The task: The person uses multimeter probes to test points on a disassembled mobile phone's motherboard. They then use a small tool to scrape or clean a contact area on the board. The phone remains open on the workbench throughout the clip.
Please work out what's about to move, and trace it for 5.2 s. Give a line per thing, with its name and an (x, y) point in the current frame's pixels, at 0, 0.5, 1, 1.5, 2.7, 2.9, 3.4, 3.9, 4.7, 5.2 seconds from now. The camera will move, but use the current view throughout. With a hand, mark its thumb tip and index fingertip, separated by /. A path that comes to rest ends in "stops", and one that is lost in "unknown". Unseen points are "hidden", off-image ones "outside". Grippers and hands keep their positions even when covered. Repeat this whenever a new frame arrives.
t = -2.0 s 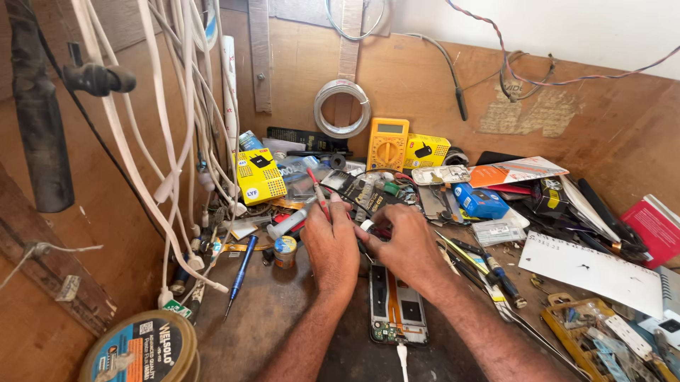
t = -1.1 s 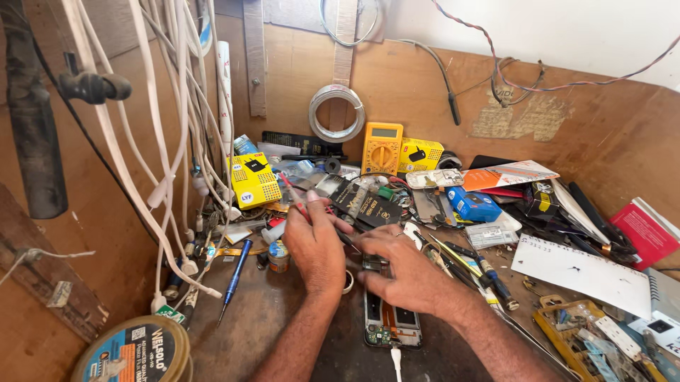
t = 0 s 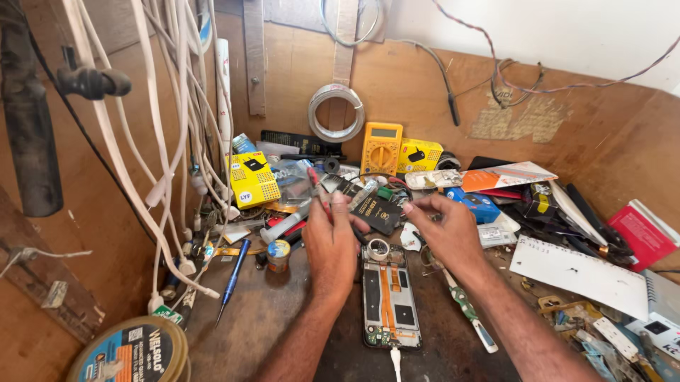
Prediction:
red multimeter probe: (322, 193) (324, 196) (327, 195) (328, 190) (363, 208) (369, 227) stops
black multimeter probe: (356, 231) hidden hidden hidden (439, 226) (436, 232) (440, 247) (435, 250) (448, 249) (448, 252)
left hand: (338, 194)/(348, 203) (338, 194)/(348, 205) (342, 197)/(352, 209) (345, 196)/(353, 208) (364, 217)/(376, 215) (374, 222)/(375, 228) (388, 243)/(377, 238) stops
right hand: (409, 209)/(413, 206) (393, 175)/(398, 174) (379, 165)/(384, 163) (386, 163)/(392, 159) (424, 246)/(431, 236) (421, 251)/(428, 237) (418, 262)/(418, 249) (409, 267)/(413, 261) (429, 256)/(430, 250) (429, 257)/(430, 254)

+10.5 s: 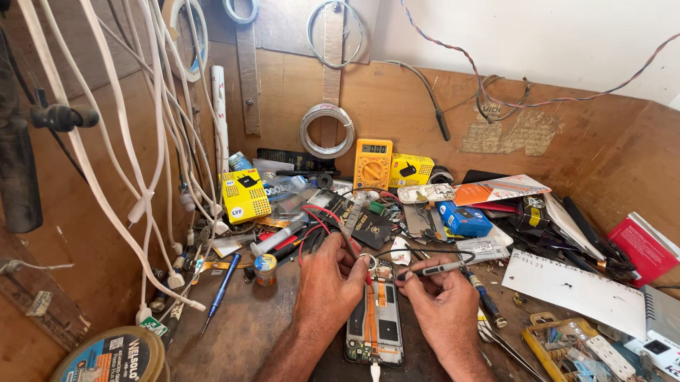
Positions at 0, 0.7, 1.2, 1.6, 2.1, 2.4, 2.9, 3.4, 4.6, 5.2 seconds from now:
red multimeter probe: (353, 248) (352, 249) (352, 250) (353, 251) (379, 248) (391, 251) (441, 247) (437, 256) (430, 267) (433, 270)
black multimeter probe: (433, 268) (431, 270) (430, 279) (431, 279) (405, 266) (355, 235) (347, 228) (336, 230) (355, 245) (362, 250)
left hand: (366, 258)/(357, 256) (365, 260)/(357, 257) (366, 259)/(357, 256) (366, 260)/(357, 257) (385, 258)/(388, 252) (395, 269)/(390, 264) (348, 240)/(337, 211) (349, 233)/(347, 232) (373, 260)/(369, 253) (380, 266)/(375, 259)
right hand: (407, 276)/(412, 270) (402, 277)/(407, 274) (403, 281)/(407, 278) (404, 280)/(409, 278) (395, 275)/(392, 258) (383, 285)/(395, 270) (433, 257)/(430, 254) (419, 263)/(417, 259) (412, 271)/(410, 266) (411, 271)/(410, 271)

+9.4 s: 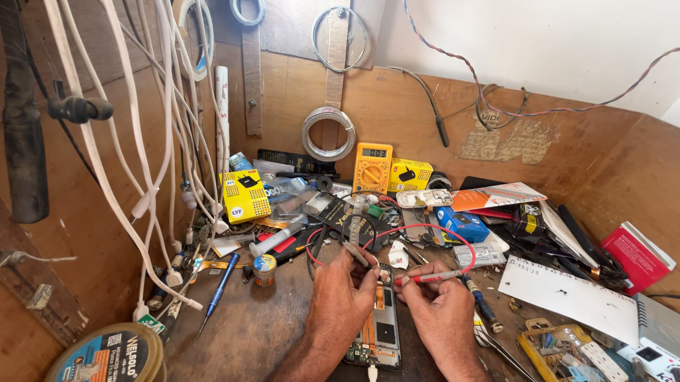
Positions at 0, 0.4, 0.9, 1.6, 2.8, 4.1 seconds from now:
red multimeter probe: (429, 277) (429, 277) (430, 277) (430, 276) (429, 277) (380, 240)
black multimeter probe: (359, 256) (359, 255) (360, 254) (359, 255) (358, 255) (399, 275)
left hand: (376, 271)/(372, 266) (375, 272)/(372, 265) (375, 270)/(373, 266) (375, 269)/(373, 266) (376, 270)/(372, 265) (397, 266)/(387, 265)

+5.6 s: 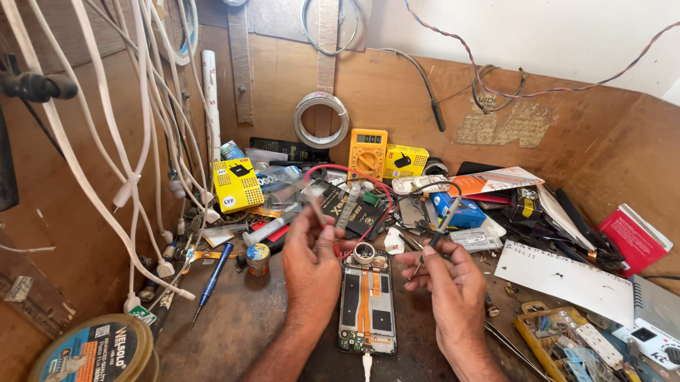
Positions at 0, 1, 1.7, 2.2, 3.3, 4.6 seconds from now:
red multimeter probe: (319, 212) (359, 241) (362, 245) (363, 246) (361, 245) (357, 243)
black multimeter probe: (443, 225) (430, 250) stops
left hand: (329, 228)/(330, 212) (370, 251)/(365, 241) (375, 255)/(369, 247) (378, 257)/(370, 249) (376, 255)/(369, 247) (373, 254)/(367, 247)
right hand: (428, 248)/(421, 248) (411, 260)/(413, 250) (406, 262)/(407, 257) (403, 262)/(405, 258) (402, 262)/(404, 257) (407, 261)/(411, 258)

